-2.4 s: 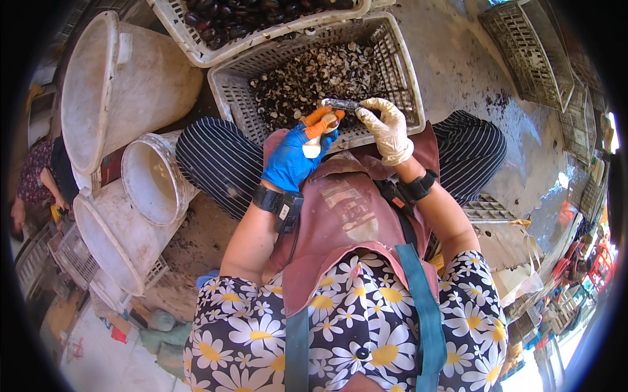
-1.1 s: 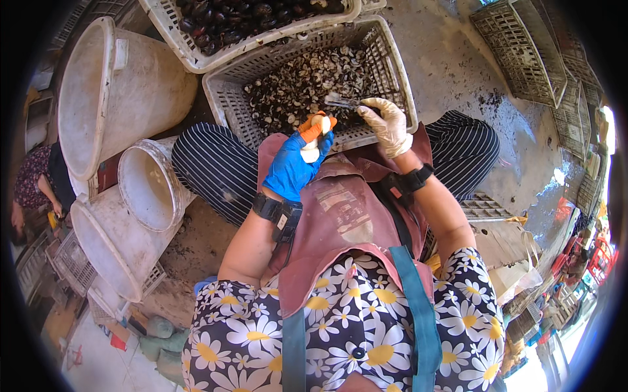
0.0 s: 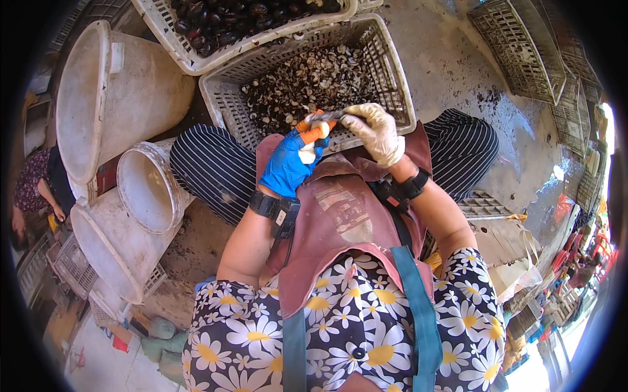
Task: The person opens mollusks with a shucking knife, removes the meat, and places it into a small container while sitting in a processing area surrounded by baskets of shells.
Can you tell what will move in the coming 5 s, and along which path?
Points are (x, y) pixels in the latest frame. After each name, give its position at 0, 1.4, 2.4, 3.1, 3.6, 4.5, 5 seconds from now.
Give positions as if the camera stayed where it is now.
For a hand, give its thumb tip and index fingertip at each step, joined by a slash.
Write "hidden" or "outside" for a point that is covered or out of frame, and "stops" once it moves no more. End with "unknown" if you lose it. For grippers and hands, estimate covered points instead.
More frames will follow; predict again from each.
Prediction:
small metal peeling knife: (330, 116) (322, 127) (347, 88) (334, 86) (324, 91) (337, 97) (351, 102)
partly peeled water chestnut: (321, 129) (314, 132) (83, 90) hidden hidden hidden hidden
peeled white water chestnut: (307, 155) (308, 157) (88, 81) hidden hidden hidden hidden
round water chestnut: hidden hidden hidden (249, 40) (308, 98) (318, 114) (327, 127)
left hand: (315, 134)/(321, 118) (321, 135)/(317, 113) (89, 100)/(109, 81) (250, 42)/(245, 31) (321, 106)/(315, 87) (333, 128)/(325, 109) (340, 137)/(336, 124)
right hand: (348, 123)/(349, 115) (349, 124)/(349, 116) (360, 99)/(358, 98) (348, 97)/(347, 102) (344, 97)/(341, 94) (356, 107)/(354, 103) (365, 108)/(366, 103)

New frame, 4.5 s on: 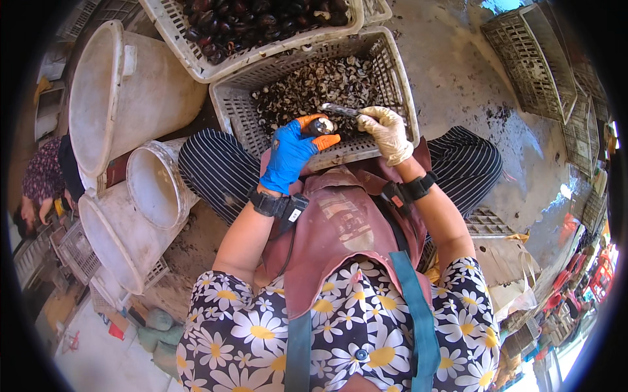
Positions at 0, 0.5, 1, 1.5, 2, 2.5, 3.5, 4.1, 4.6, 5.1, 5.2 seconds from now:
small metal peeling knife: (341, 110) (355, 114) (332, 129) (347, 123) (345, 137) (343, 119) (344, 128) (345, 139) (329, 128) (346, 119) (363, 111)
round water chestnut: (320, 126) (328, 140) (325, 136) (318, 135) (324, 145) (332, 145) (312, 129) (320, 141) (323, 128) (330, 137) (327, 134)
left hand: (334, 141)/(327, 122) (339, 151)/(338, 137) (336, 148)/(332, 134) (330, 150)/(328, 128) (333, 161)/(335, 142) (339, 159)/(339, 138) (326, 142)/(319, 119) (328, 155)/(328, 134) (335, 140)/(332, 117) (341, 148)/(338, 127) (337, 146)/(336, 122)
right hand: (359, 121)/(358, 116) (369, 121)/(370, 116) (351, 133)/(353, 124) (369, 126)/(369, 116) (363, 135)/(359, 129) (360, 125)/(360, 119) (364, 136)/(364, 132) (361, 137)/(362, 133) (355, 130)/(355, 124) (362, 127)/(364, 122) (374, 121)/(376, 117)

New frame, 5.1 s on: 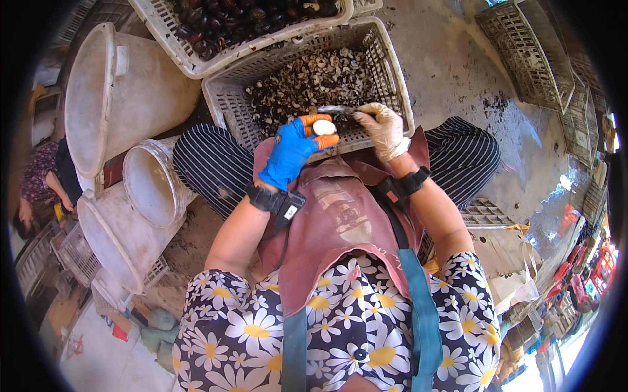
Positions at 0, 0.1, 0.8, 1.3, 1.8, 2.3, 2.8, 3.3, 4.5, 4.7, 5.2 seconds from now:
small metal peeling knife: (339, 109) (356, 100) (344, 105) (324, 125) (338, 116) (347, 115) (337, 118) (346, 112) (327, 129) (332, 128) (358, 109)
left hand: (333, 138)/(331, 117) (329, 136)/(328, 113) (319, 123)/(325, 115) (325, 130)/(332, 121) (319, 130)/(328, 120) (319, 134)/(327, 122) (323, 133)/(330, 121) (330, 136)/(327, 108) (328, 133)/(333, 120) (328, 134)/(332, 120) (331, 136)/(332, 117)
right hand: (356, 116)/(357, 112) (367, 110)/(369, 107) (355, 115)/(356, 111) (350, 122)/(352, 116) (357, 122)/(359, 117) (358, 121)/(360, 114) (353, 124)/(356, 118) (360, 118)/(361, 115) (354, 126)/(357, 117) (355, 128)/(357, 120) (368, 116)/(369, 110)

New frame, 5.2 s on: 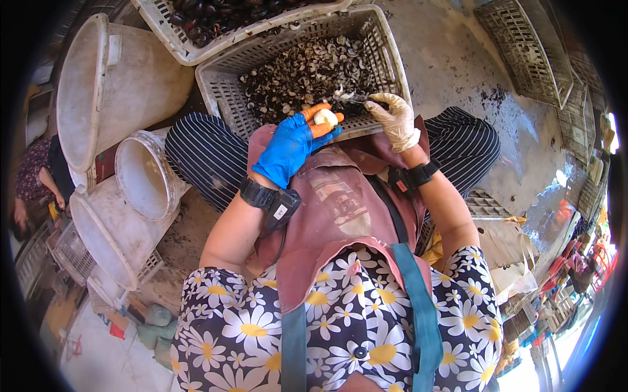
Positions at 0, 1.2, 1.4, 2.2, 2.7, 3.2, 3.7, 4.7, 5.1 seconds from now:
small metal peeling knife: (354, 98) (332, 110) (345, 99) (336, 104) (325, 115) (343, 91) (341, 91) (313, 101) (337, 83)
round water chestnut: (325, 119) (321, 118) (323, 121) (321, 119) (314, 119) (294, 90) hidden hidden hidden
dark water chestnut: hidden hidden hidden hidden hidden hidden (248, 6) (313, 99) hidden
left hand: (328, 124)/(328, 105) (319, 118)/(324, 108) (318, 117)/(323, 105) (318, 119)/(326, 105) (327, 122)/(314, 94) (283, 60)/(305, 70) (269, 17)/(244, 10) (327, 111)/(323, 87) (278, 26)/(275, 7)
right hand: (364, 105)/(366, 99) (351, 113)/(352, 107) (356, 108)/(358, 100) (353, 112)/(353, 106) (349, 117)/(350, 109) (361, 100)/(358, 104) (356, 100)/(354, 102) (336, 104)/(336, 97) (354, 93)/(352, 90)

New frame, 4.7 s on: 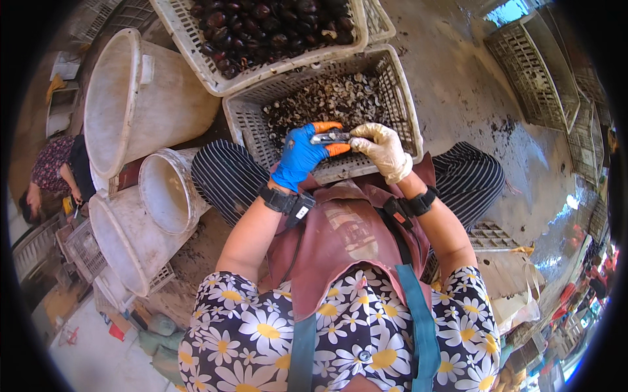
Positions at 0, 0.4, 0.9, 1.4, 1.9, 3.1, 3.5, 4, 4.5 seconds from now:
small metal peeling knife: (332, 138) (354, 122) (356, 118) (344, 107) (334, 137) (332, 155) (353, 140) (360, 160) (344, 138)
round water chestnut: hidden hidden (279, 35) (328, 104) (333, 137) (338, 156) (330, 148) (340, 175) (334, 152)
left hand: (343, 148)/(341, 125) (301, 65)/(300, 46) (284, 45)/(286, 26) (330, 115)/(328, 89) (346, 148)/(343, 126) (348, 170)/(342, 146) (342, 164)/(335, 136) (343, 190)/(347, 163) (346, 168)/(340, 140)
right hand: (352, 142)/(352, 135) (369, 132)/(368, 128) (371, 130)/(369, 128) (360, 120)/(359, 117) (354, 141)/(356, 134) (357, 152)/(358, 145) (373, 145)/(375, 138) (379, 152)/(376, 143) (363, 146)/(360, 140)

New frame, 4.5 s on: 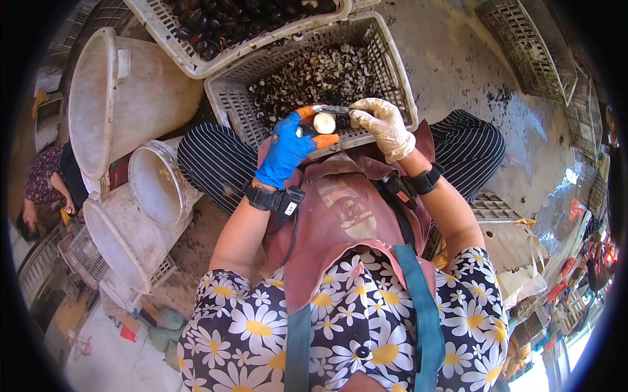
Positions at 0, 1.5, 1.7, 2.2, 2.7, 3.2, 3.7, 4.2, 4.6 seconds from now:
small metal peeling knife: (334, 109) (342, 116) (345, 121) (319, 99) (319, 120) (324, 117) (339, 105) (325, 114) (347, 102)
round water chestnut: (323, 123) (313, 113) (316, 121) (299, 104) (321, 114) (328, 121) (323, 127) (313, 121) (319, 127)
left hand: (337, 140)/(329, 111) (323, 127)/(317, 103) (323, 130)/(318, 105) (319, 116)/(316, 104) (332, 126)/(326, 102) (333, 134)/(329, 112) (331, 141)/(326, 116) (314, 125)/(320, 110) (315, 126)/(325, 115)
right hand: (354, 115)/(351, 110) (362, 122)/(364, 117) (366, 122)/(367, 117) (336, 102)/(338, 101) (342, 119)/(343, 112) (348, 118)/(348, 111) (359, 112)/(360, 107) (348, 117)/(350, 109) (358, 110)/(358, 105)

